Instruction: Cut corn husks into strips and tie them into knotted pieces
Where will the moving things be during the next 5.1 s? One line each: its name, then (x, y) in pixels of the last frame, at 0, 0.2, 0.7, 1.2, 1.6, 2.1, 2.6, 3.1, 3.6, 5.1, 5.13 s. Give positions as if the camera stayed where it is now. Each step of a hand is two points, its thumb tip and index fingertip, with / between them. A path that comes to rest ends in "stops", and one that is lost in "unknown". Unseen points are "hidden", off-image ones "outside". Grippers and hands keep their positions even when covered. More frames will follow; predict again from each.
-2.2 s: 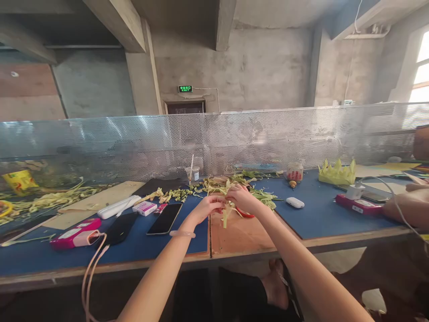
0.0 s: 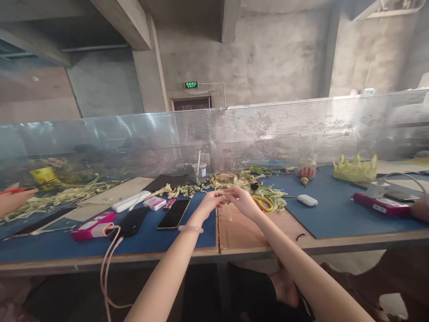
pale green corn husk strip: (225, 198) (225, 198) (225, 198) (228, 199) (229, 198) (229, 195) (230, 190) (227, 192) stops
left hand: (229, 197)/(227, 200) (229, 197)/(228, 199) (229, 198)/(228, 199) (230, 201)/(227, 201) (229, 198)/(230, 200) (226, 194)/(231, 195) (221, 190)/(223, 190) (220, 189)/(223, 190) (220, 187)/(222, 190) (216, 187)/(219, 190) (215, 187)/(218, 190)
right hand: (227, 195)/(225, 193) (228, 197)/(225, 196) (229, 197)/(226, 197) (234, 198)/(233, 200) (234, 198)/(233, 200) (233, 196)/(232, 198) (246, 194)/(239, 190) (232, 198)/(230, 191) (230, 199)/(231, 189) (237, 198)/(236, 189) (237, 198)/(236, 189)

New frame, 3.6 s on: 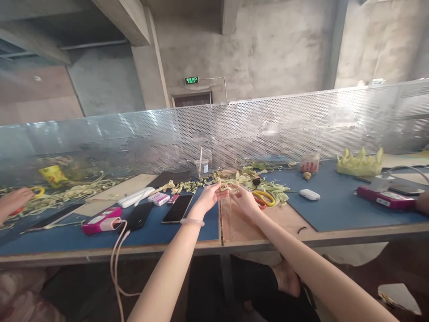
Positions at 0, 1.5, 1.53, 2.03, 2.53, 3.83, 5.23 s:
left hand: (222, 183)/(224, 185) (218, 182)/(221, 185) (217, 182)/(220, 185) (198, 181)/(204, 181) (199, 181)/(208, 185) (230, 191)/(233, 194) (228, 192)/(228, 192)
right hand: (232, 194)/(233, 185) (239, 193)/(237, 184) (239, 193)/(238, 184) (240, 193)/(240, 184) (241, 192)/(241, 182) (242, 189)/(240, 174) (240, 189)/(236, 178)

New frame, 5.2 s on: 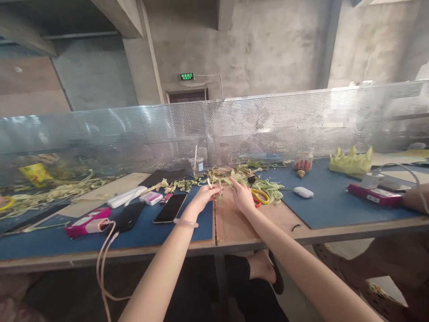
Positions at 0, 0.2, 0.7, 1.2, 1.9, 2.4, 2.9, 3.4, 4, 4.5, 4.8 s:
right hand: (235, 188)/(230, 176) (235, 188)/(231, 181) (226, 198)/(223, 186) (226, 196)/(221, 189) (230, 194)/(223, 187) (235, 191)/(228, 185) (232, 190)/(227, 185) (229, 190)/(224, 186) (227, 189)/(224, 189) (232, 185)/(232, 192) (233, 185)/(232, 191)

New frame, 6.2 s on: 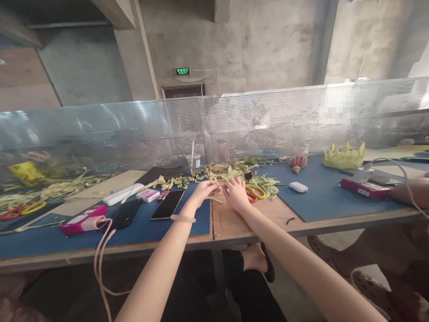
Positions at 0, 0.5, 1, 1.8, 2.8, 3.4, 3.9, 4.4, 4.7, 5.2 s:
left hand: (220, 186)/(221, 187) (218, 182)/(221, 184) (223, 187)/(225, 188) (223, 187)/(224, 190) (219, 181)/(218, 185) (226, 192)/(225, 190) (226, 195)/(226, 196) (223, 185)/(224, 189) stops
right hand: (224, 187)/(224, 190) (229, 188)/(220, 181) (223, 184)/(222, 191) (224, 184)/(226, 188) stops

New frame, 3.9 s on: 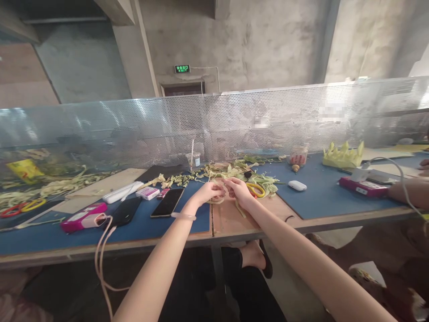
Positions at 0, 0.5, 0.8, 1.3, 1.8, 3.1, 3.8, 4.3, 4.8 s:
left hand: (226, 193)/(226, 194) (223, 183)/(223, 188) (222, 183)/(221, 187) (223, 184)/(223, 187) (225, 189)/(222, 189) (223, 186)/(223, 188) (220, 185)/(221, 185) (221, 190)/(222, 189) (216, 181)/(216, 183)

